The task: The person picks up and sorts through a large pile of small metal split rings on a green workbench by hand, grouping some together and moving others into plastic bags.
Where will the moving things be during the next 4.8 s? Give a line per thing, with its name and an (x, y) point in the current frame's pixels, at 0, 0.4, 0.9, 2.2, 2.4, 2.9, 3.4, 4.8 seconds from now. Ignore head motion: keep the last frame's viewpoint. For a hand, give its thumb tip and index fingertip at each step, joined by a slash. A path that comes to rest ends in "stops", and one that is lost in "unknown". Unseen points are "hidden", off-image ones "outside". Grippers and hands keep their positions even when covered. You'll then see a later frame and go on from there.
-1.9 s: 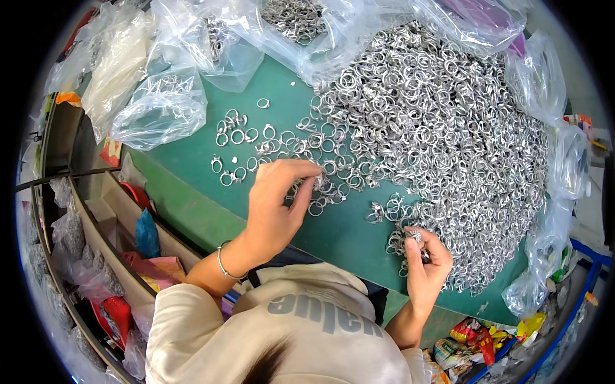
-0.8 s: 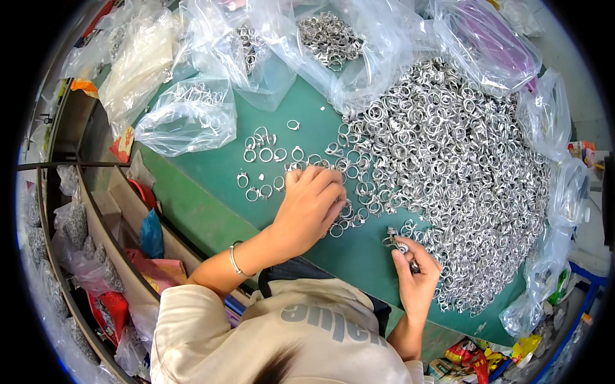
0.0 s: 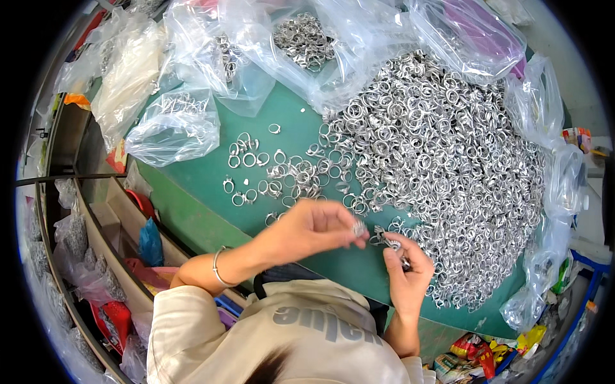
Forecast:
small bunch of silver rings: (400, 253) (397, 253) (394, 253) (397, 256) (398, 257) (394, 247) (383, 250) hidden
handful of silver rings: hidden (339, 261) hidden (340, 255) (342, 250) (330, 249) hidden hidden
left hand: (353, 237)/(356, 235) (359, 248)/(370, 252) (363, 250)/(373, 237) (341, 215)/(376, 228) (342, 218)/(371, 227) (344, 231)/(360, 226) (337, 232)/(353, 231) (304, 206)/(321, 194)
right hand: (381, 251)/(387, 234) (377, 217)/(388, 207) (378, 242)/(375, 243) (401, 243)/(391, 247) (412, 233)/(401, 254) (410, 231)/(390, 220) (389, 234)/(368, 249) (369, 211)/(372, 189)

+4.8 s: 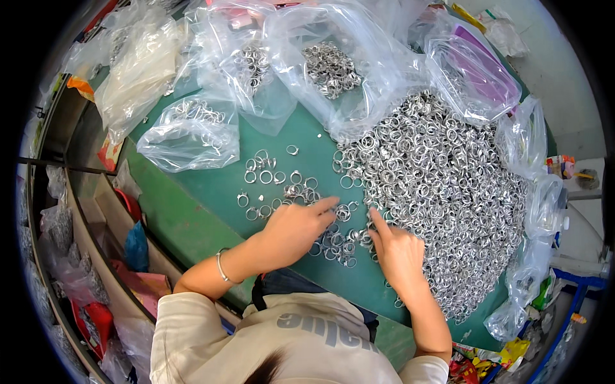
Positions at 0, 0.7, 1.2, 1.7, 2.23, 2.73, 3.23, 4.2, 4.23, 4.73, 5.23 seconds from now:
small bunch of silver rings: hidden (400, 239) (377, 261) hidden hidden hidden (390, 256) (392, 249) (393, 249) (394, 245) (391, 241)
handful of silver rings: hidden hidden hidden (328, 261) (324, 257) (321, 253) (318, 248) (325, 219) (325, 218) (329, 206) (335, 221)
left hand: (315, 223)/(331, 214) (329, 242)/(342, 230) (368, 267)/(381, 249) (341, 237)/(353, 258) (334, 240)/(345, 238) (358, 224)/(363, 219) (338, 215)/(334, 240) (361, 199)/(366, 189) (357, 199)/(362, 190) (340, 209)/(348, 197) (335, 201)/(343, 187)
right hand: (372, 232)/(376, 212) (394, 240)/(394, 229) (373, 263)/(365, 256) (369, 238)/(386, 217) (364, 240)/(373, 227) (378, 244)/(382, 237) (380, 256)/(379, 246) (395, 230)/(382, 240) (396, 230)/(382, 240) (401, 235)/(389, 227) (396, 244)/(386, 220)

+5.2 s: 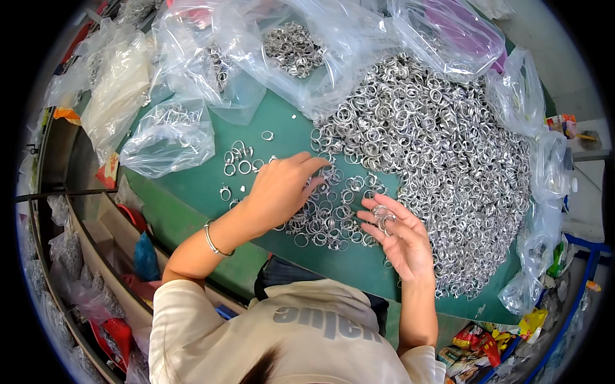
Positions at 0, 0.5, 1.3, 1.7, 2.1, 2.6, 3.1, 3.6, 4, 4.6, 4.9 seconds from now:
small bunch of silver rings: (383, 218) (360, 222) (358, 225) (347, 213) hidden hidden hidden hidden hidden hidden hidden
handful of silver rings: (319, 203) (327, 220) (273, 211) (259, 219) (274, 220) (313, 238) hidden hidden hidden (312, 173) (309, 192)
left hand: (319, 182)/(325, 167) (346, 230)/(363, 201) (298, 213)/(296, 193) (279, 214)/(276, 197) (295, 218)/(295, 201) (334, 242)/(342, 228) (325, 176)/(326, 170) (317, 189)/(316, 181) (324, 184)/(325, 179) (325, 176)/(324, 171) (331, 202)/(332, 198)
right hand: (389, 220)/(375, 196) (363, 213)/(352, 205) (362, 223)/(345, 206) (357, 207)/(341, 186) (477, 35)/(467, 35) (340, 247)/(337, 223) (364, 195)/(362, 182) (378, 203)/(380, 191) (365, 192)/(365, 187) (351, 198)/(350, 192) (380, 205)/(372, 190)

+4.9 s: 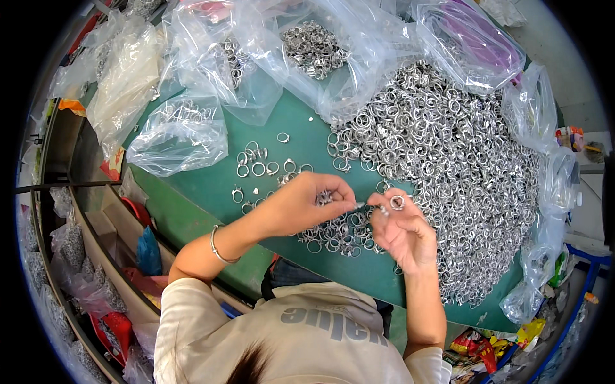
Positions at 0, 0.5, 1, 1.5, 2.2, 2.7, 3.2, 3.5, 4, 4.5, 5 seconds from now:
left hand: (347, 209)/(348, 205) (348, 205)/(361, 195) (334, 205)/(347, 200) (353, 209)/(366, 201) (337, 223)/(350, 212) (339, 225)/(349, 213) (336, 226)/(347, 212) (341, 226)/(352, 212) (346, 227)/(356, 212) stops
right hand: (395, 214)/(388, 198) (405, 205)/(406, 201) (406, 229)/(410, 225) (407, 201)/(410, 202) (556, 175)/(555, 176) (552, 137)/(551, 134) (511, 141)/(518, 141) (509, 138)/(514, 140) (508, 140)/(509, 137) (521, 133)/(521, 130) (519, 135)/(520, 131)

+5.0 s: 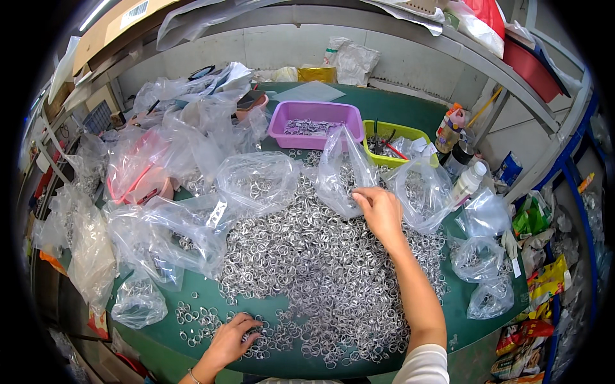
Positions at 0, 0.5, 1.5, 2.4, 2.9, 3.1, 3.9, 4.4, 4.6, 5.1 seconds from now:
clear plastic bag of rings with rolled rim: (345, 174) (350, 179) (340, 185) (345, 199) (347, 187) (349, 188) (342, 188) stops
left hand: (259, 338)/(260, 326) (285, 308)/(298, 291) (301, 227)/(311, 218) (306, 245)/(316, 238) (311, 237)/(335, 216) (312, 232)/(337, 209) (257, 338)/(266, 342) (264, 369)/(272, 357) (257, 363)/(262, 349) (250, 356)/(255, 343)
right hand: (359, 196)/(361, 189) (349, 217)/(357, 197) (360, 202)/(363, 199) (367, 218)/(371, 209) (412, 198)/(417, 196) (433, 191)/(439, 192) (309, 335)/(311, 322) (289, 316)/(290, 306) (287, 327)/(289, 322) (278, 321)/(281, 317)

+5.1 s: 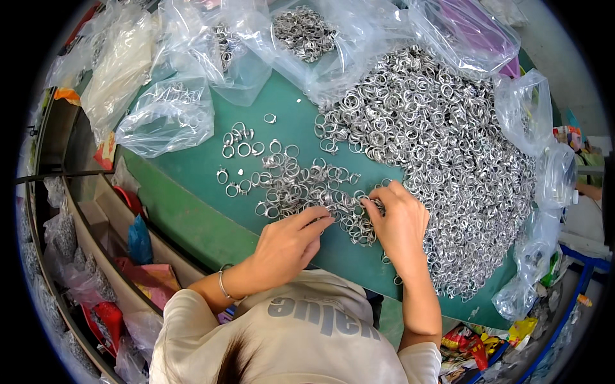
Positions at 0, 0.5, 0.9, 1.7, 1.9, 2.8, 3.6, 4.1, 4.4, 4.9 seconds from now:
left hand: (314, 235)/(332, 220) (302, 202)/(330, 216) (310, 213)/(334, 220) (317, 238)/(328, 235) (304, 247)/(312, 236) (285, 224)/(286, 213) (277, 221)/(288, 201) (272, 218)/(277, 205) (268, 222)/(270, 208) (263, 209)/(266, 189)
right hand: (372, 200)/(378, 197) (365, 209)/(376, 201) (400, 206)/(397, 206) (380, 224)/(385, 205) (358, 223)/(359, 208) (322, 236)/(327, 229) (322, 204)/(324, 189) (377, 199)/(379, 184) (369, 194)/(378, 181) (329, 200)/(336, 168)

